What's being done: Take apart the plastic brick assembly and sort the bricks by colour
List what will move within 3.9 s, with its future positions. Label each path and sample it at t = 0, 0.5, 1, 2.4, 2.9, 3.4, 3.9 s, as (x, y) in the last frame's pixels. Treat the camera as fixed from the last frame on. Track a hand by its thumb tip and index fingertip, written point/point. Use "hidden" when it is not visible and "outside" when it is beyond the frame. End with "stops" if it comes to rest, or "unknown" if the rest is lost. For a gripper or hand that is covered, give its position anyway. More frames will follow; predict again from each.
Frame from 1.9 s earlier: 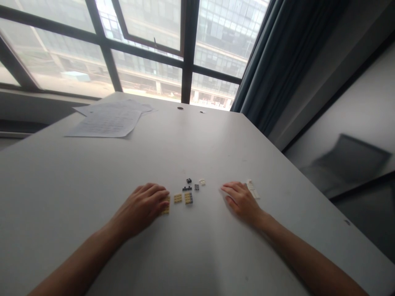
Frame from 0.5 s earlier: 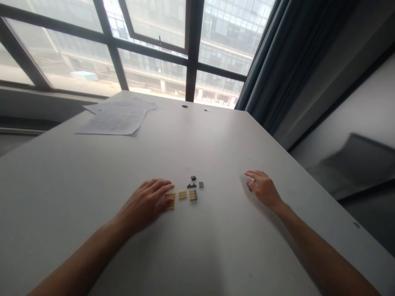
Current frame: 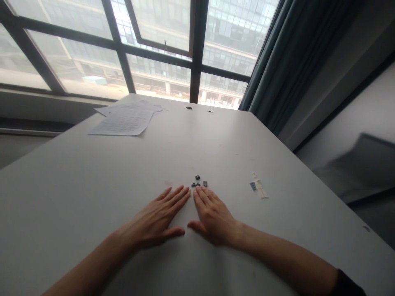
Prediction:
group of tan and grey bricks: (210, 195) (223, 197) (242, 184) hidden (248, 185) stops
long black brick: (196, 185) (196, 185) (196, 185) (196, 185) (198, 185) (200, 185) (229, 174)
left hand: (182, 232)/(191, 194) (206, 236)/(210, 197) (239, 224)/(238, 192) (245, 220)/(242, 191) (201, 197)/(202, 186) (202, 200)/(201, 186) (237, 185)/(229, 179)
right hand: (188, 226)/(193, 192) (224, 232)/(222, 198) (242, 209)/(240, 184) (241, 198)/(241, 184) (225, 196)/(222, 184) (208, 192)/(203, 185) (248, 176)/(240, 173)

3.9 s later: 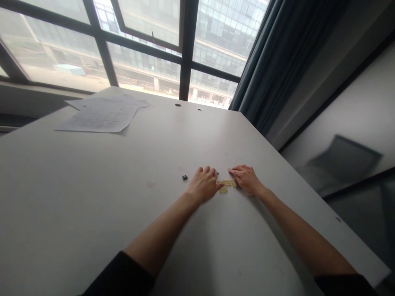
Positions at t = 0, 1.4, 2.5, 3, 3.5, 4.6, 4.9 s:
long black brick: (217, 173) (232, 176) (232, 176) (232, 176) (232, 176) hidden hidden
small black brick: (185, 178) (193, 175) (221, 177) (221, 177) (221, 177) hidden hidden
pile of mixed plastic bricks: hidden (234, 184) (234, 184) (234, 184) (234, 184) (125, 202) (110, 199)
left hand: (225, 185)/(217, 178) (192, 177)/(196, 179) (177, 175)/(179, 172) unknown
right hand: (236, 175)/(228, 172) (249, 181)/(241, 177) (240, 177)/(235, 171) (258, 221)/(238, 172) (200, 289)/(183, 224) (133, 218)/(125, 192) (130, 222)/(135, 183)

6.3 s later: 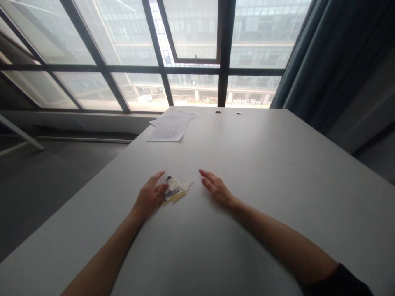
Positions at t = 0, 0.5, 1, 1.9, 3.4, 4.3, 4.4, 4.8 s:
pile of mixed plastic bricks: (174, 191) (174, 191) (174, 191) (227, 182) (227, 173) stops
long thin tan brick: hidden hidden hidden hidden (212, 178) (225, 192) (225, 192) (228, 194)
left hand: (164, 184)/(163, 173) (218, 270)/(226, 208) (215, 247)/(224, 213) (227, 189)/(226, 170) (209, 180)/(211, 182) (218, 194)/(220, 196) (219, 195)/(220, 197) (223, 208)/(231, 207)
right hand: (204, 179)/(199, 172) (272, 277)/(250, 215) (253, 252)/(242, 226) (224, 199)/(228, 174) (235, 186)/(230, 177) (231, 195)/(230, 192) (231, 196)/(231, 192) (231, 194)/(230, 188)

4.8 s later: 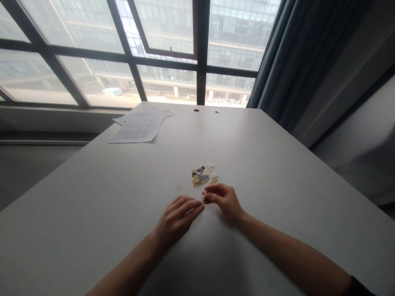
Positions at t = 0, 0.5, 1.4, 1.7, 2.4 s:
long thin tan brick: (204, 197) (204, 203) (183, 198) stops
left hand: (198, 213)/(206, 211) (202, 209)/(203, 193) (181, 206)/(183, 192) stops
right hand: (206, 197)/(206, 191) (205, 199)/(205, 190) (207, 186)/(210, 180) (196, 186)/(205, 177) (200, 184)/(201, 179)

